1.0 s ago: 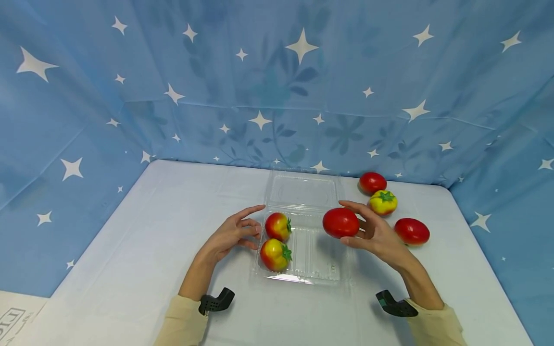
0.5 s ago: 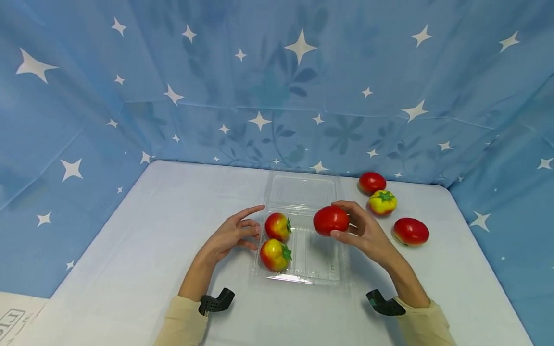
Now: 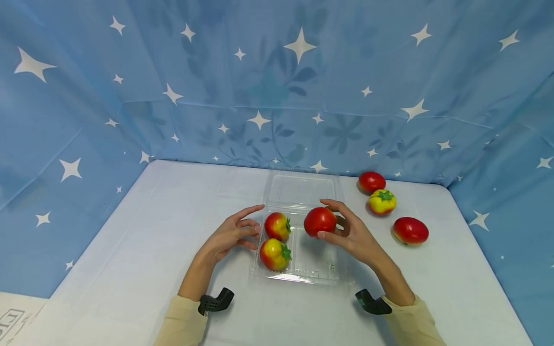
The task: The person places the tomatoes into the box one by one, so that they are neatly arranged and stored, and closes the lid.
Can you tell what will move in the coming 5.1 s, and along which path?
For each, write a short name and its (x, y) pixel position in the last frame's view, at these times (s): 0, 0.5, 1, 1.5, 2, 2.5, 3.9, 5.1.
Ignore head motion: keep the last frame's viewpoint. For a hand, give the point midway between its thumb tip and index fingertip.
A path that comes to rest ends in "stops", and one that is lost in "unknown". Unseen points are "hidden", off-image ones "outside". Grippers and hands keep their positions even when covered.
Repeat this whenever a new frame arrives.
red and yellow tomato: (319, 222) (311, 223) (305, 228) stops
right hand: (324, 220) (315, 222) (308, 229) (307, 231) (306, 231) (318, 226) (378, 214) (410, 218)

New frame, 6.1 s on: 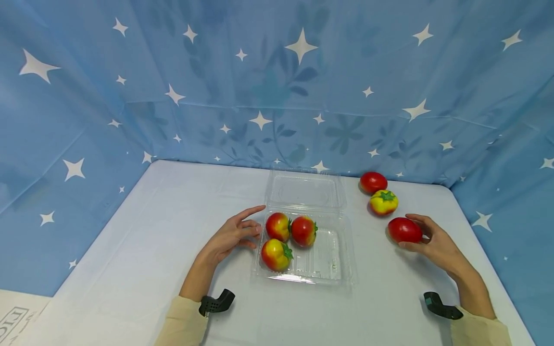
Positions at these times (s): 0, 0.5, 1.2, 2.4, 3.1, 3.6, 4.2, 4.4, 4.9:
red and yellow tomato: (405, 231) (400, 231) (390, 227) (377, 221) (359, 224) (346, 227) (331, 235) (329, 236) (318, 246)
right hand: (409, 231) (403, 230) (394, 223) (380, 218) (363, 222) (351, 225) (337, 232) (334, 234) (323, 244)

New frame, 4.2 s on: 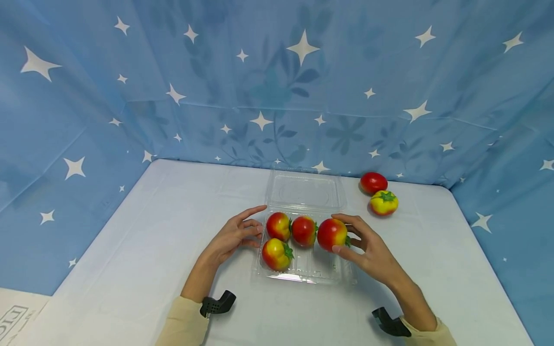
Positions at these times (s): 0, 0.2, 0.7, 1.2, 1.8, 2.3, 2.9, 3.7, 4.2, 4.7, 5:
red and yellow tomato: (332, 235) (330, 237) (318, 247) (310, 252) (305, 257) stops
right hand: (338, 233) (335, 235) (323, 245) (313, 252) (307, 257) (308, 258) (315, 251) (369, 208) (381, 202) stops

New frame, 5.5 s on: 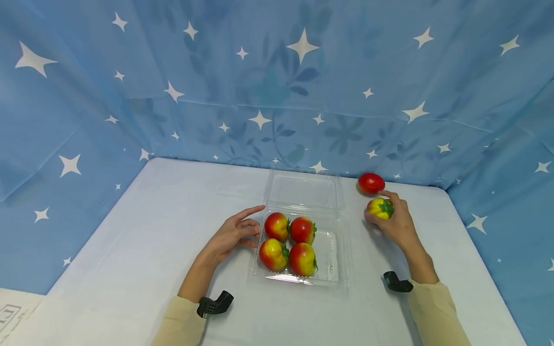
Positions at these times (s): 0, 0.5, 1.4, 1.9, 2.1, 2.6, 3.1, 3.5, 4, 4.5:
red and yellow tomato: (379, 210) (374, 211) (367, 208) (363, 208) (363, 208) (354, 210) (344, 212) (337, 217) (332, 225) (330, 228)
right hand: (379, 205) (379, 205) (373, 205) (369, 205) (367, 205) (359, 205) (350, 210) (345, 216) (339, 224) (336, 229)

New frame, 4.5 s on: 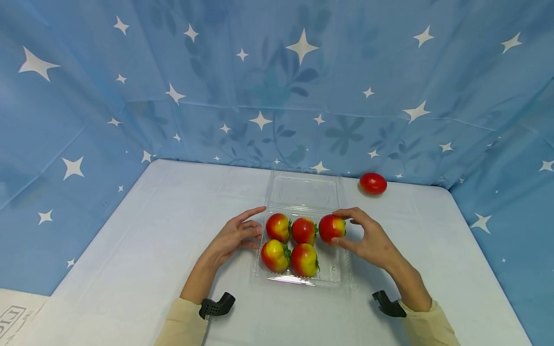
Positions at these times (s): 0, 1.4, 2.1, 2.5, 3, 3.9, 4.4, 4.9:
right hand: (338, 229) (341, 226) (364, 204) (371, 199) (378, 194) (381, 189) stops

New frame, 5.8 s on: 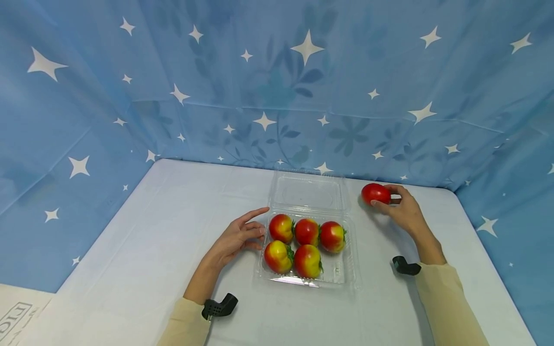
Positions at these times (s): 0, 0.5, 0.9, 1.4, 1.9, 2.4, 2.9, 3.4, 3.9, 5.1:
red and yellow tomato: (376, 195) (372, 199) (371, 202) (373, 202) (370, 206) (366, 213) (361, 217) (356, 223) (352, 233) (340, 258)
right hand: (384, 195) (378, 197) (374, 200) (373, 197) (371, 202) (365, 209) (363, 215) (360, 220) (355, 230) (342, 256)

